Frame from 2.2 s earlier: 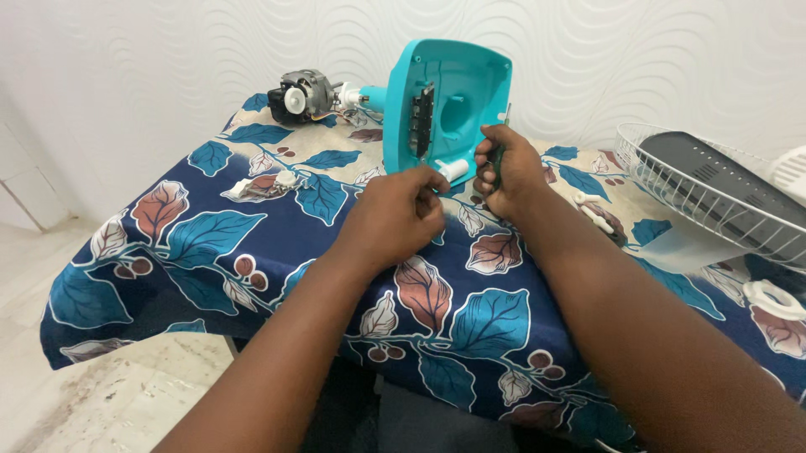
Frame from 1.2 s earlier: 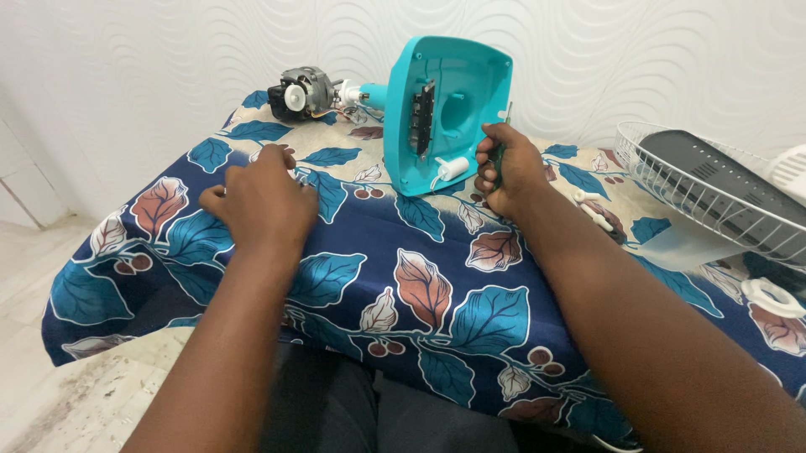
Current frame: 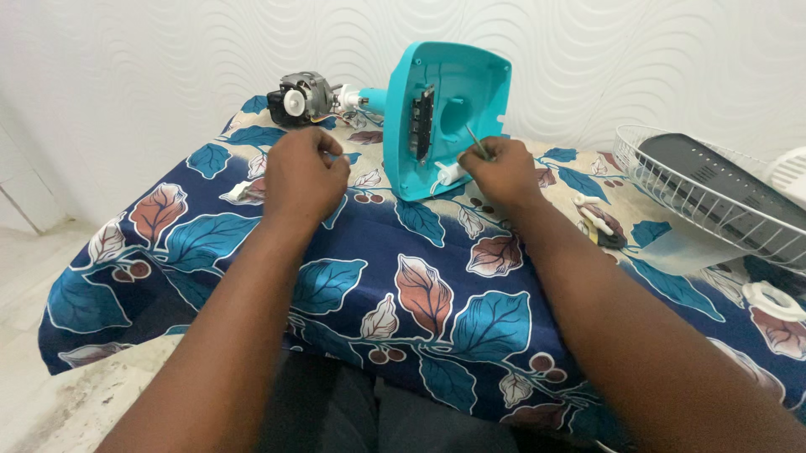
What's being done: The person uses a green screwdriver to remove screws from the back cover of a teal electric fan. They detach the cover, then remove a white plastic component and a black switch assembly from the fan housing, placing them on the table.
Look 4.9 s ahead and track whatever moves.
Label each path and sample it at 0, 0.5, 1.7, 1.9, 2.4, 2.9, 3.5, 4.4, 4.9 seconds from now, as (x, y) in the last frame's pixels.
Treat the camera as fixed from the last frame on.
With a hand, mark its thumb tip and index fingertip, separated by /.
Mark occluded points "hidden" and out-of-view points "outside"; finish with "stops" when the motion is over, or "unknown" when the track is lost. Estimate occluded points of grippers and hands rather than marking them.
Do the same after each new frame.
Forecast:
green screwdriver: (481, 148) (472, 160) (525, 145) (537, 145) (575, 148) (584, 148) (510, 132) (449, 149) (465, 194)
white cylindrical plastic component: (451, 174) (459, 170) hidden hidden hidden hidden (580, 175) stops
left hand: (342, 161)/(334, 156) (407, 122)/(415, 131) (435, 111)/(462, 130) (437, 111)/(461, 130) (439, 111)/(462, 130) (436, 103)/(467, 130) (430, 100)/(464, 127) stops
right hand: (463, 160)/(470, 161) (445, 179)/(460, 162) (499, 145)/(525, 168) (512, 153)/(538, 162) (558, 165)/(582, 171) (574, 165)/(624, 161) (500, 135)/(512, 144) (455, 158)/(446, 165) (449, 173)/(451, 157)

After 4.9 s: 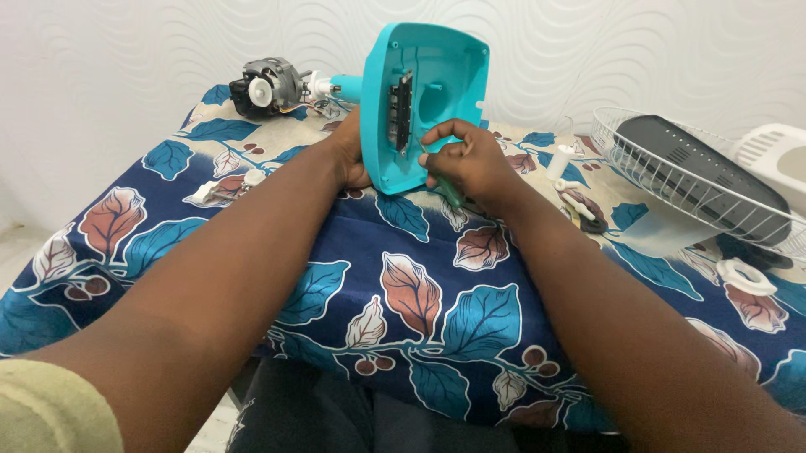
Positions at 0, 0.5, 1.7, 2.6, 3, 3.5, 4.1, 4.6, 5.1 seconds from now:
green screwdriver: (445, 185) (450, 179) (456, 174) (458, 165) (457, 182) (463, 166) (459, 169) (457, 169) (459, 183)
right hand: (427, 164)/(429, 147) (428, 157)/(427, 154) (436, 155)/(430, 160) (435, 149)/(433, 153) (424, 167)/(425, 158) (451, 149)/(438, 145) (446, 155)/(436, 153) (447, 155)/(434, 152) (426, 169)/(432, 162)

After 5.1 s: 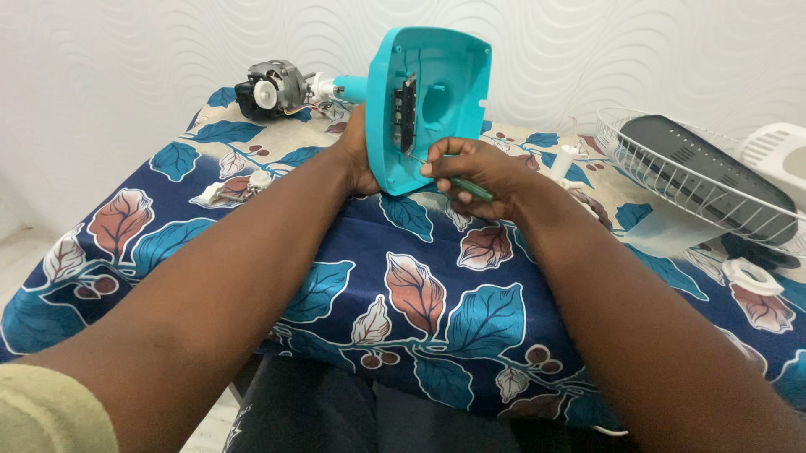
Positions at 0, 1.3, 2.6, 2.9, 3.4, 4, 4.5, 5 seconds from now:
right hand: (426, 171)/(433, 163) (435, 152)/(432, 158) (436, 152)/(432, 157) (433, 151)/(429, 158) (433, 151)/(430, 155) (423, 164)/(430, 160) (431, 150)/(429, 154) (431, 152)/(427, 148)

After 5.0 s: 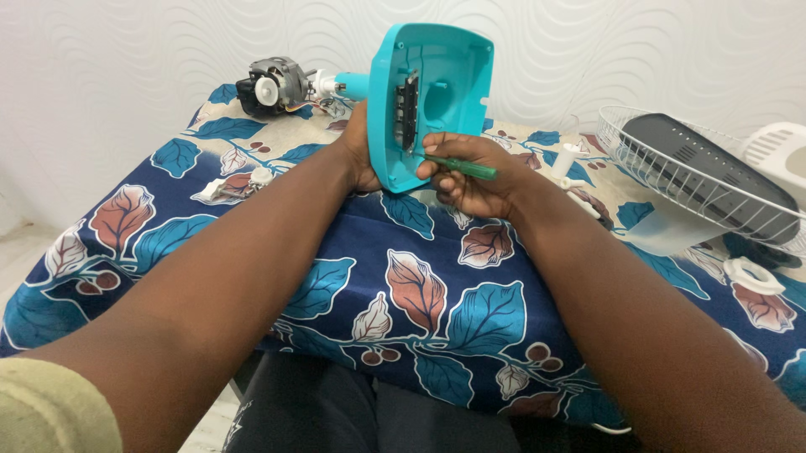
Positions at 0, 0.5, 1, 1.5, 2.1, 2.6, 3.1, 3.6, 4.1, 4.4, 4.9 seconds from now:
green screwdriver: (458, 165) (459, 178) (459, 176) (460, 170) (460, 179) (458, 184) (448, 182) (447, 188) stops
left hand: (401, 84)/(446, 116) (399, 85)/(447, 115) (399, 84)/(445, 117) (405, 77)/(452, 112) (396, 86)/(447, 118) (340, 58)/(371, 95) (405, 168)/(404, 152) (398, 178)/(391, 176) stops
right hand: (432, 148)/(428, 144) (424, 157)/(430, 154) (430, 146)/(428, 154) (433, 149)/(428, 148) (423, 159)/(433, 157) (414, 148)/(425, 153) (407, 152)/(415, 156) (408, 158)/(415, 154) stops

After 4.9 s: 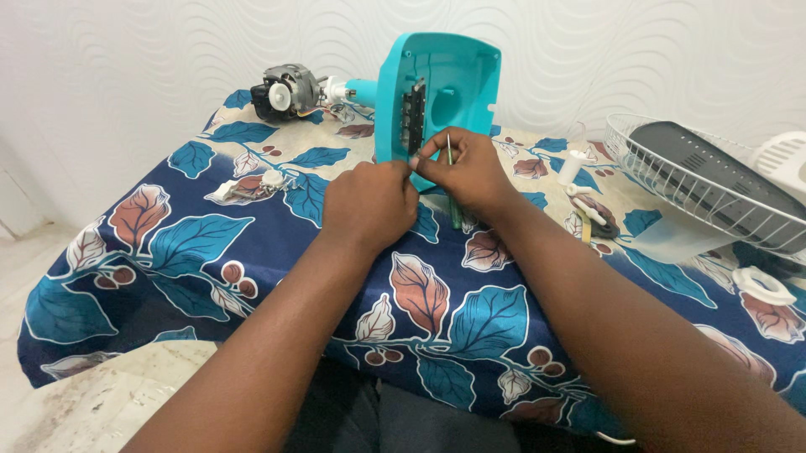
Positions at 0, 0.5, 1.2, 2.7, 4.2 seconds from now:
left hand: (408, 183)/(400, 185) (408, 184)/(401, 185) (409, 186)/(401, 184) (356, 160)/(348, 160) (262, 179)/(251, 170)
right hand: (413, 164)/(423, 159) (416, 162)/(422, 161) (416, 162)/(423, 163) (427, 152)/(424, 161) (438, 138)/(431, 151)

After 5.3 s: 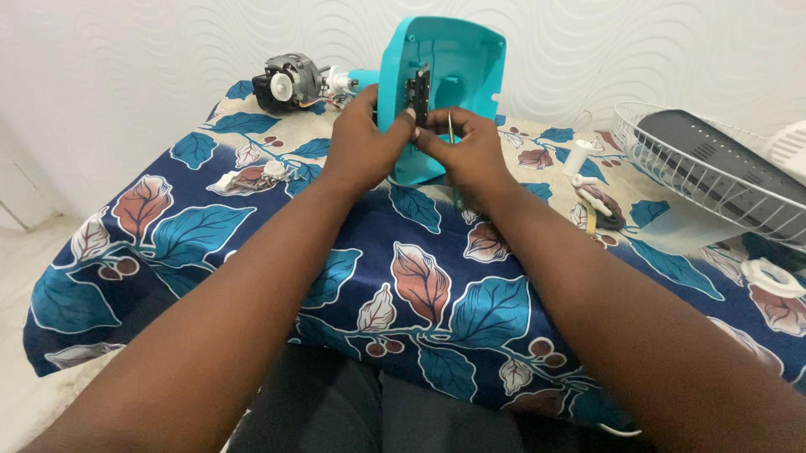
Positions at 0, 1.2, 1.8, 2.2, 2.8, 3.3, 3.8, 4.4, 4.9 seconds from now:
green screwdriver: (455, 170) (506, 155) (516, 156) (512, 157) (515, 159) (511, 166) (508, 160) (506, 163) (520, 159)
black switch assembly with white buttons: (418, 99) (502, 104) (479, 107) (481, 108) (480, 111) (511, 128) (504, 118) (506, 124) (533, 124)
left hand: (409, 116)/(402, 100) (495, 112)/(474, 82) (483, 111)/(476, 100) (488, 113)/(477, 98) (490, 115)/(477, 93) (512, 143)/(500, 118) (494, 135)/(486, 124) (495, 144)/(490, 121) (490, 140)/(489, 118)
right hand: (413, 134)/(417, 122) (490, 109)/(486, 111) (507, 100)/(497, 109) (526, 83)/(487, 115) (520, 84)/(488, 107) (538, 84)/(507, 120) (529, 94)/(494, 119) (536, 87)/(498, 119) (564, 107)/(522, 127)

